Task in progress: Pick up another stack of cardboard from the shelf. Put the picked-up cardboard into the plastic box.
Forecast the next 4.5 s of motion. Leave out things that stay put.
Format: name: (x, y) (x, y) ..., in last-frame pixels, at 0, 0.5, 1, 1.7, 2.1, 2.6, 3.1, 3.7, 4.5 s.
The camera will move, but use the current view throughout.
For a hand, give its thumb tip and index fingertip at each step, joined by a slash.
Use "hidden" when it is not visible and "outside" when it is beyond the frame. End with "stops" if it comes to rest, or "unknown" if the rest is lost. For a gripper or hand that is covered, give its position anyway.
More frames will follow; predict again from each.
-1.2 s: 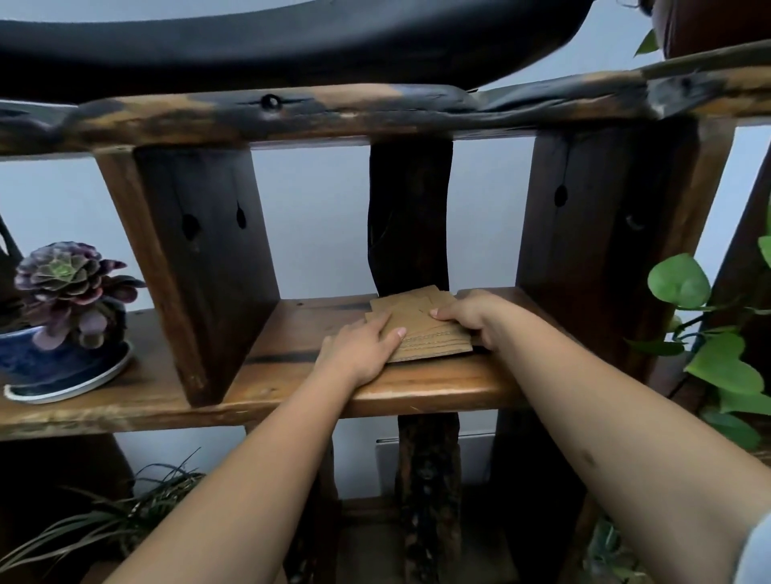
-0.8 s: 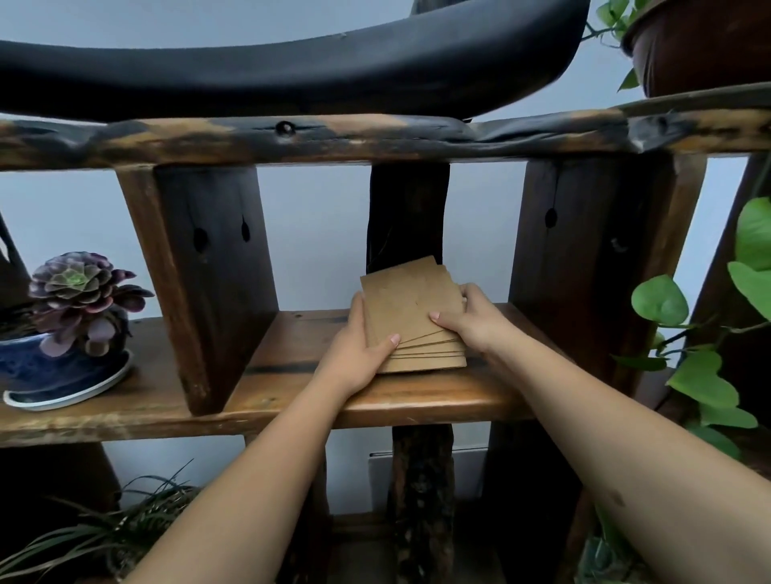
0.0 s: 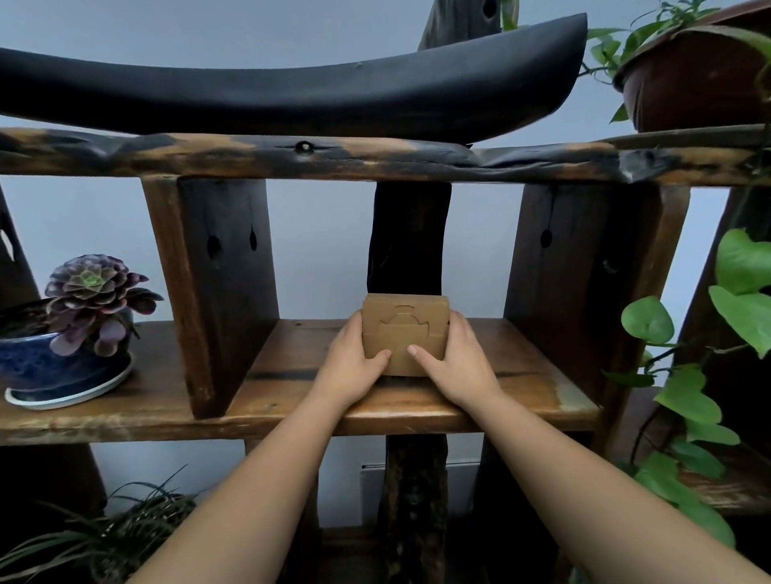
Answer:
stack of brown cardboard sheets: (405, 335) (407, 336) (402, 336) (408, 419) outside outside hidden hidden hidden
left hand: (390, 348)/(372, 310) (387, 352)/(359, 299) (373, 347)/(359, 315) (372, 441)/(361, 398) outside outside unknown
right hand: (409, 347)/(438, 310) (427, 343)/(454, 311) (423, 345)/(440, 330) (435, 438)/(445, 403) outside outside outside unknown

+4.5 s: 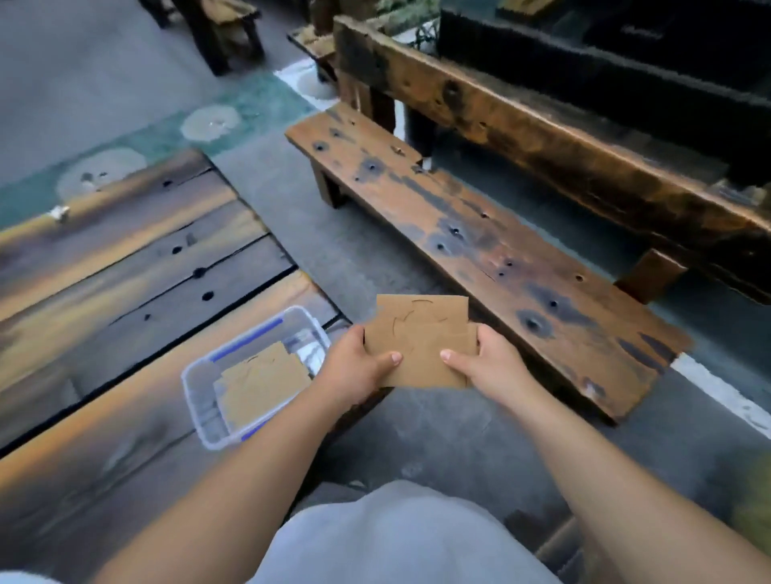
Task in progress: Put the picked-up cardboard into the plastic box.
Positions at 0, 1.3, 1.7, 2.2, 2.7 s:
stack of brown cardboard sheets: (420, 341) (251, 379) (264, 382) stops
left hand: (401, 354)/(384, 335) (233, 392)/(217, 379) (248, 399)/(232, 389) (225, 368)/(242, 382) (226, 373)/(234, 382)
right hand: (440, 350)/(452, 333) (266, 377)/(272, 347) (276, 380)/(289, 353) (257, 367)/(281, 358) (258, 367)/(278, 362)

